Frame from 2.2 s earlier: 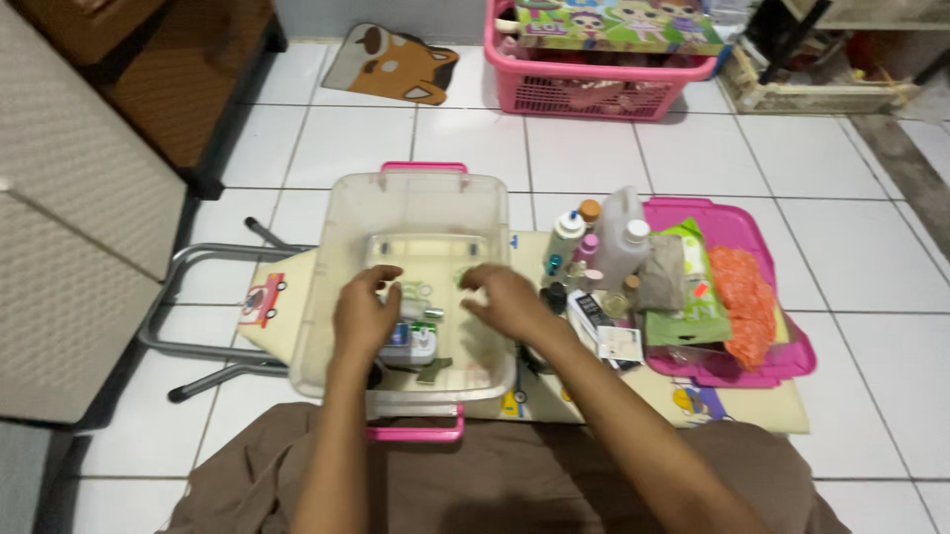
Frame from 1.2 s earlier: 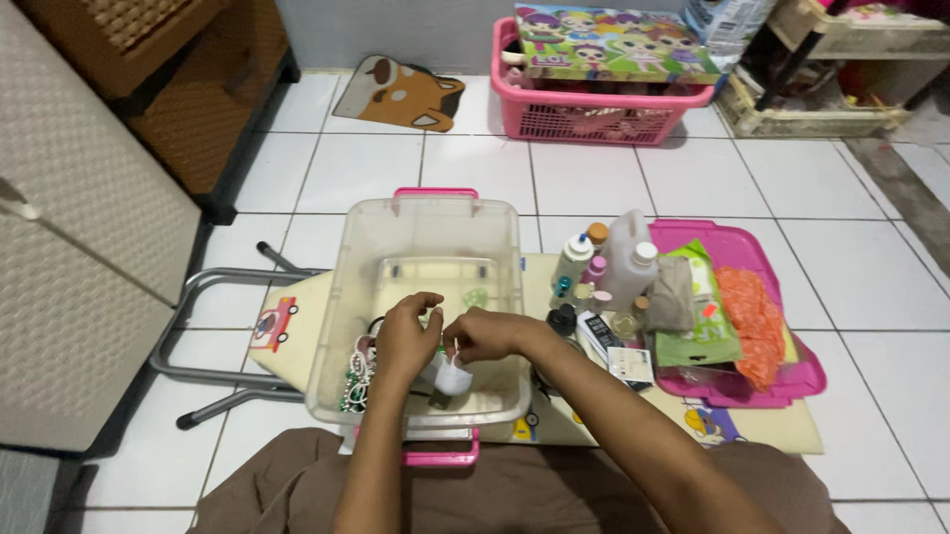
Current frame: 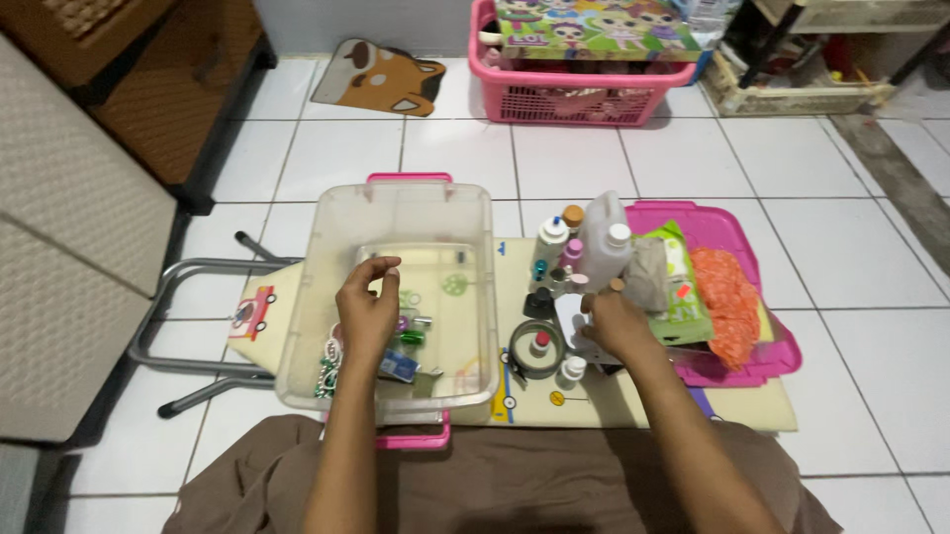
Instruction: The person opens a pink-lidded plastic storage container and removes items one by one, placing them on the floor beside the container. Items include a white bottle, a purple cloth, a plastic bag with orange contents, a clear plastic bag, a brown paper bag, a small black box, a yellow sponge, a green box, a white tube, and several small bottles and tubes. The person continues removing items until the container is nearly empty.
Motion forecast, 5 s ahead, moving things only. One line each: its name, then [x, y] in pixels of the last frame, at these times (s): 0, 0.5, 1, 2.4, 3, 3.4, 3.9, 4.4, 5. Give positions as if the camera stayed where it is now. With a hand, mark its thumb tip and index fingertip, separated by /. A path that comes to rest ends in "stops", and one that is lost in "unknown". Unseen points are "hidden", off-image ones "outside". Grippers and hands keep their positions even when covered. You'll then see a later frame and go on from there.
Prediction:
small green-capped bottle: [411, 337] [411, 337] [411, 337] [411, 337] [411, 337] [411, 337] [471, 293] [549, 236] hidden
left hand: [391, 269]/[395, 260] [357, 287]/[363, 276] [368, 285]/[373, 276] [443, 281]/[448, 275] [394, 291]/[399, 283] [360, 294]/[367, 286] [359, 299]/[365, 291] [380, 292]/[386, 284] [359, 293]/[365, 285]
right hand: [585, 332]/[588, 313] [424, 318]/[419, 309] [438, 323]/[436, 314] [538, 270]/[541, 262] [525, 265]/[524, 253] [412, 290]/[410, 288] [422, 346]/[421, 323] [549, 252]/[548, 233] [529, 317]/[529, 305]

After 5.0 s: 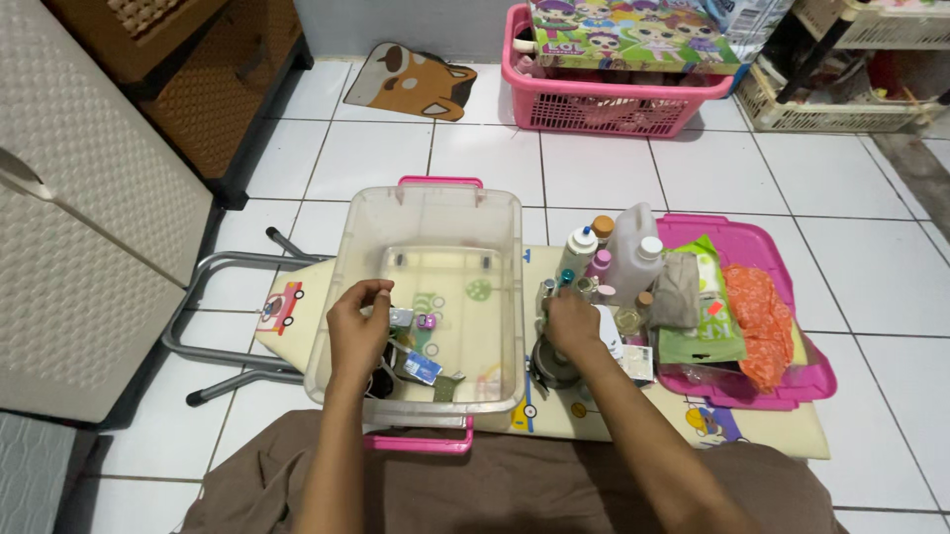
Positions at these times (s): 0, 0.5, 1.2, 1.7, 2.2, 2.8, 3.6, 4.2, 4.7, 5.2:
small purple bottle: [426, 320] [426, 320] [438, 299] [447, 282] [518, 299] [608, 322] [596, 325] stops
clear glass bottle with white label: [401, 317] hidden hidden [409, 242] [600, 309] [567, 338] [555, 357] stops
blue and white card pack: [422, 368] [422, 368] [422, 368] [422, 368] [422, 368] [422, 368] [424, 375] [429, 360] [519, 372] [630, 388]
olive green tag with string: [444, 387] [444, 387] [444, 387] [444, 387] [444, 387] [444, 387] [450, 322] [455, 267] [610, 315] [634, 318]
left hand: [383, 292]/[388, 284] [406, 316]/[409, 302] [405, 307]/[400, 294] [433, 239]/[419, 229] [613, 326]/[589, 299] [575, 359]/[573, 342] [408, 363]/[411, 357] [417, 358]/[414, 348] [571, 287]/[565, 281] [629, 321]/[628, 306]
right hand: [548, 323]/[549, 312] [524, 276]/[528, 262] [431, 326]/[429, 323] [441, 287]/[454, 286] [602, 324]/[609, 312] [600, 315]/[613, 306] [452, 386]/[449, 365] [474, 278]/[480, 271] [627, 302]/[635, 305] [651, 333]/[656, 329]

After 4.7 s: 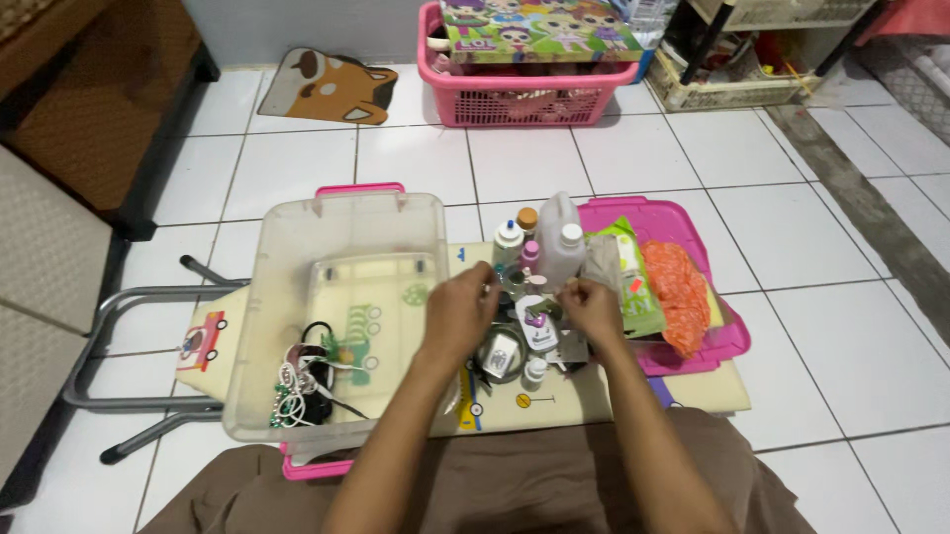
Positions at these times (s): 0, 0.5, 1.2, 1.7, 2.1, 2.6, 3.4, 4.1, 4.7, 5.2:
blue and white card pack: [458, 383] [560, 393] stops
olive green tag with string: [546, 307] [567, 308] [552, 312] [552, 312] [552, 312] [552, 312] [552, 312] hidden hidden hidden
bundled white cable: [292, 389] [292, 389] [292, 389] [310, 399] [309, 379] [355, 300] [629, 156] [559, 332] [573, 327] [509, 358]
green prayer beads with tassel: [282, 403] [282, 403] [282, 403] [282, 403] [282, 403] [282, 403] [388, 337] [390, 343] [379, 354] [335, 363]
left hand: [498, 288]/[491, 282] [560, 313]/[558, 299] [342, 302]/[333, 291] [265, 328]/[267, 319] [252, 330]/[255, 319] [310, 329]/[305, 313] [382, 364]/[370, 343] [390, 360]/[370, 348] [372, 342]/[367, 336] [338, 328]/[327, 325]
right hand: [559, 293]/[568, 295] [586, 320]/[590, 316] [448, 288]/[452, 282] [300, 380]/[298, 367] [309, 354]/[299, 352] [373, 272]/[362, 265] [656, 118]/[659, 113] [572, 313]/[568, 301] [497, 301]/[494, 295] [493, 281]/[490, 263]

